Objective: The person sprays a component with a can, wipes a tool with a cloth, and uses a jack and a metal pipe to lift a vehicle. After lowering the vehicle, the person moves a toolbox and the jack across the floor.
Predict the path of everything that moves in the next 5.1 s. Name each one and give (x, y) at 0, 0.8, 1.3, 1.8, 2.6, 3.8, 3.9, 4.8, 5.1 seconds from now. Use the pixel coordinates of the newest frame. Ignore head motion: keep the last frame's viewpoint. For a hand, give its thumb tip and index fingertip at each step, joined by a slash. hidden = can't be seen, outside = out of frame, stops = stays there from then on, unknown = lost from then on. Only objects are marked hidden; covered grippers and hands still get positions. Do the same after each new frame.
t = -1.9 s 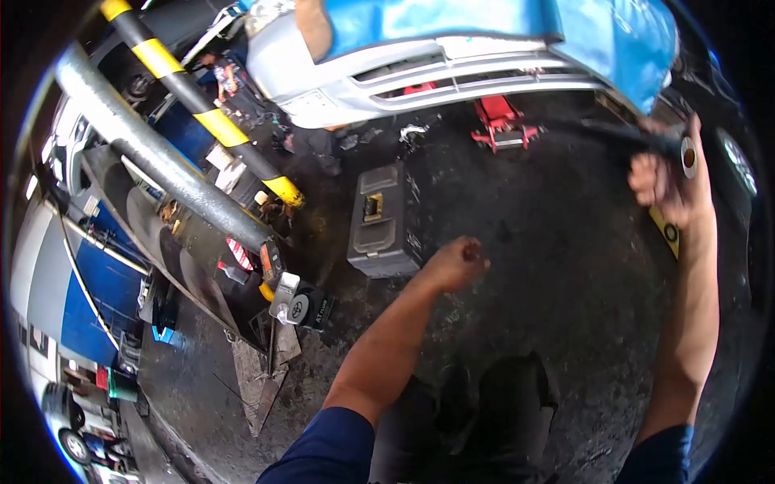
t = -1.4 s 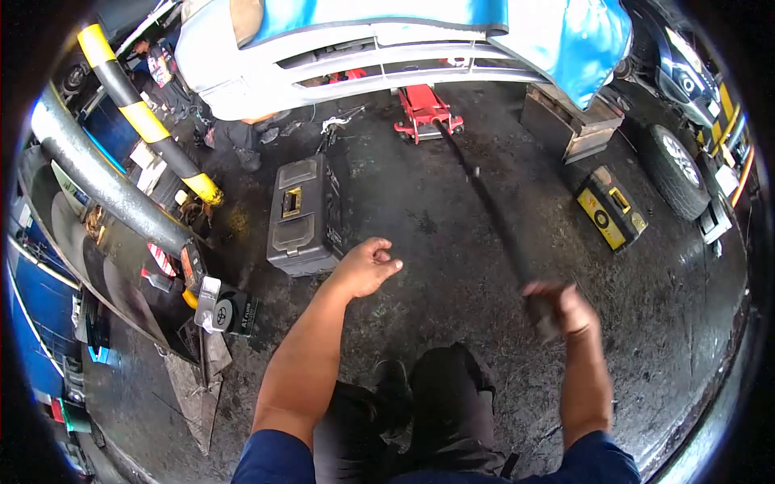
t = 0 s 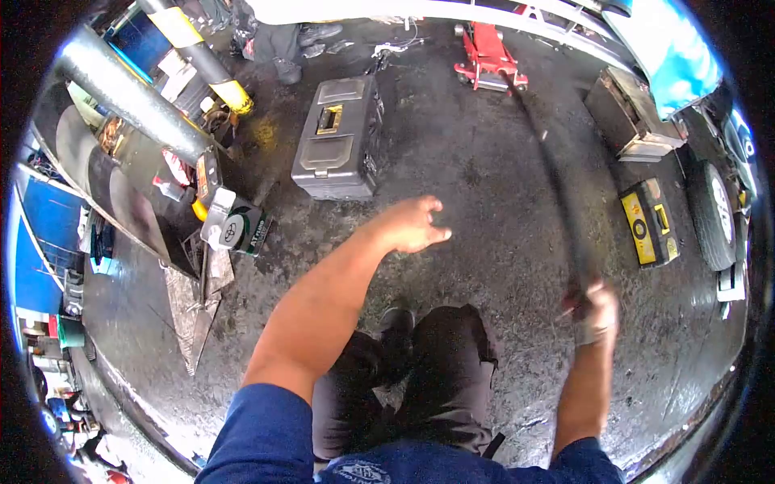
black metal pipe jack handle: (567, 215) (632, 178) (544, 234) (546, 227) (532, 235) (564, 230) (537, 240) (578, 221) (621, 210)
left hand: (448, 232)/(434, 206) (456, 235)/(445, 204) (445, 239)/(433, 207) (457, 237)/(448, 207) (416, 237)/(398, 209) (437, 247)/(427, 215) (432, 245)/(421, 215) (440, 248)/(429, 215) (450, 249)/(438, 214)
right hand: (593, 281)/(584, 252) (659, 212)/(642, 194) (554, 290)/(557, 272) (560, 301)/(563, 278) (534, 316)/(544, 288) (580, 289)/(578, 261) (542, 311)/(549, 285) (600, 276)/(591, 242) (657, 241)/(628, 213)

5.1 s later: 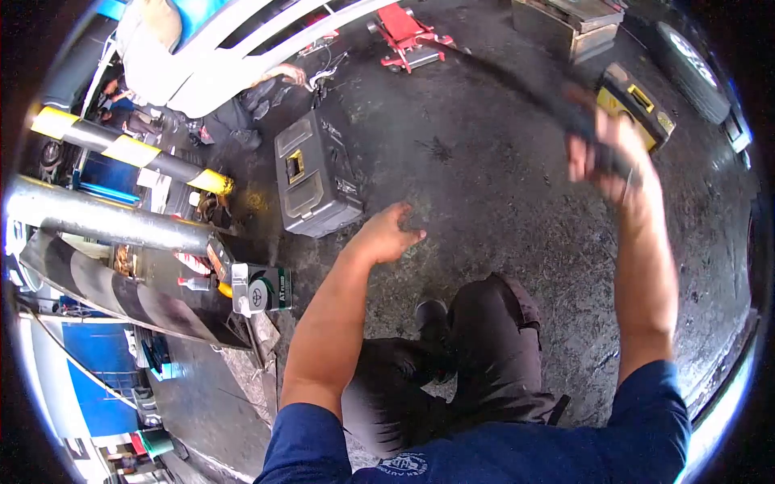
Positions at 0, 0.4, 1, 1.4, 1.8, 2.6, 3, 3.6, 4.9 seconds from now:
black metal pipe jack handle: (551, 109) (544, 110) (510, 173) (529, 123) (530, 125) (557, 17) (514, 171) (511, 185) (528, 87)
left hand: (422, 231)/(403, 205) (426, 231)/(407, 204) (420, 235)/(402, 209) (430, 226)/(411, 199) (433, 224)/(414, 198) (453, 220)/(440, 187) (417, 236)/(399, 209) (376, 283)/(363, 248) (322, 225)/(299, 206)
right hand: (602, 117)/(566, 108) (600, 133)/(566, 120) (555, 239)/(548, 210) (593, 165)/(570, 147) (594, 172)/(569, 146) (617, 14)/(560, 7) (568, 257)/(558, 220) (553, 272)/(548, 249) (618, 175)/(607, 122)

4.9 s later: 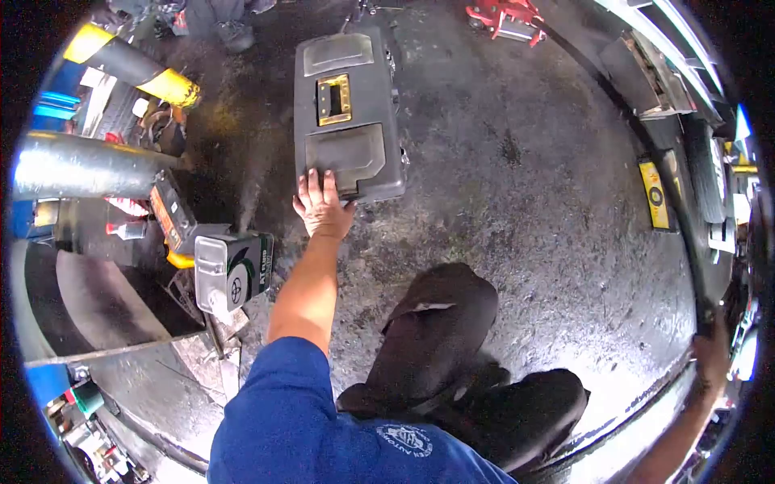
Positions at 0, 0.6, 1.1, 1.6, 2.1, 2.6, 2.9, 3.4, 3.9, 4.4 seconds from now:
red floor jack: (506, 12) (506, 12) (506, 12) (506, 12) (506, 12) (506, 12) (506, 12) (506, 12) (506, 12) (629, 32)
black metal pipe jack handle: (678, 212) (693, 192) (609, 208) (610, 217) (686, 188) (623, 216) (700, 184) (660, 203) (676, 230) (692, 267)
left hand: (354, 201)/(329, 166) (378, 181)/(342, 133) (386, 177)/(348, 134) (384, 175)/(346, 133) (375, 163)/(339, 130) (375, 165)/(339, 132) unknown
right hand: (696, 338)/(708, 298) (718, 330)/(732, 287) (618, 326)/(624, 305) (615, 321)/(624, 302) (712, 325)/(724, 284) (635, 311)/(639, 295) (725, 305)/(739, 269) (668, 323)/(681, 295) (693, 341)/(705, 319) (693, 369)/(702, 364)

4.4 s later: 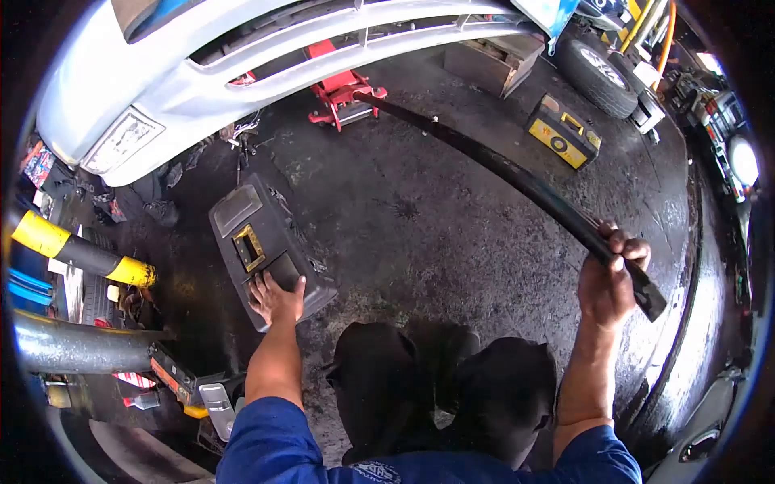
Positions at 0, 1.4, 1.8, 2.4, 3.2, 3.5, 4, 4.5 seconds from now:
red floor jack: (340, 92) (398, 141) stops
black metal pipe jack handle: (539, 194) (538, 281) (608, 92) (543, 277) (545, 263) (569, 236) (568, 143) (563, 227)
right hand: (618, 267)/(631, 252) (610, 341)/(605, 333) (681, 68)/(680, 68) (604, 334)/(598, 331) (607, 324)/(603, 323) (646, 297)/(637, 293) (689, 145)/(678, 142) (654, 283)/(640, 279)

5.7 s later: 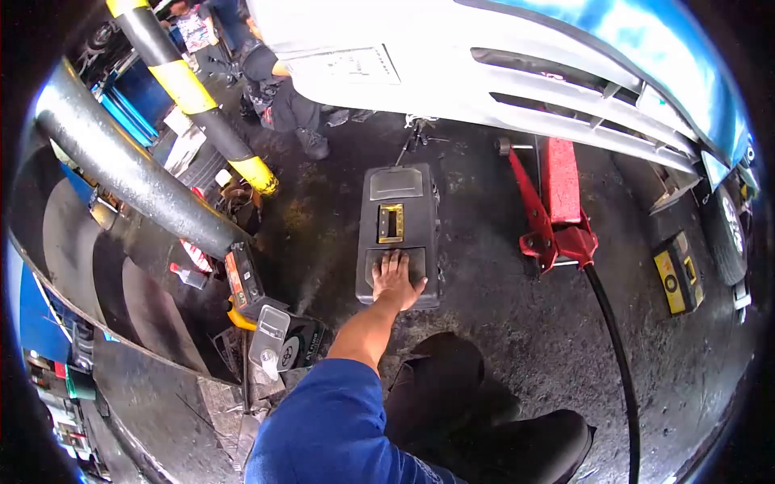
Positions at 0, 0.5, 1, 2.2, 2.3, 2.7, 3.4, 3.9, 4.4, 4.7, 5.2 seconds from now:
red floor jack: (557, 209) (551, 205) (547, 178) (549, 140) (559, 145) (534, 116) stops
black metal pipe jack handle: hidden (572, 418) (609, 376) (633, 298) (644, 291) (662, 302) (627, 354) (674, 370) (617, 361) (623, 367) (609, 345)

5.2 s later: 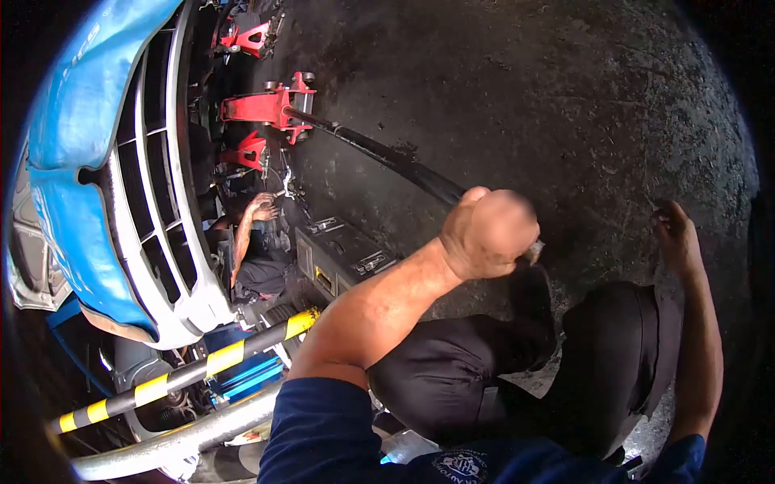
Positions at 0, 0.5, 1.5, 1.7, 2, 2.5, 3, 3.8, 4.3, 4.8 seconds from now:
black metal pipe jack handle: (412, 172) (361, 99) (390, 103) (340, 110) (356, 129) (249, 141) (317, 142) (243, 134) (283, 138) (381, 112)
left hand: (521, 239)/(523, 230) (461, 108)/(458, 102) (463, 129)/(460, 123) (413, 135)/(406, 126) (398, 125)/(387, 124) (288, 153)/(278, 150) (355, 152)/(352, 138) (267, 161)/(241, 149) (324, 153)/(310, 135) (479, 143)/(477, 132)
right hand: (660, 217)/(661, 200) (666, 227)/(668, 211) (672, 212)/(685, 190) (684, 175)/(693, 154) (674, 188)/(682, 166) (684, 231)/(695, 210) (683, 238)/(690, 217) (686, 248)/(694, 229) (685, 243)/(691, 222) (682, 253)/(688, 231)

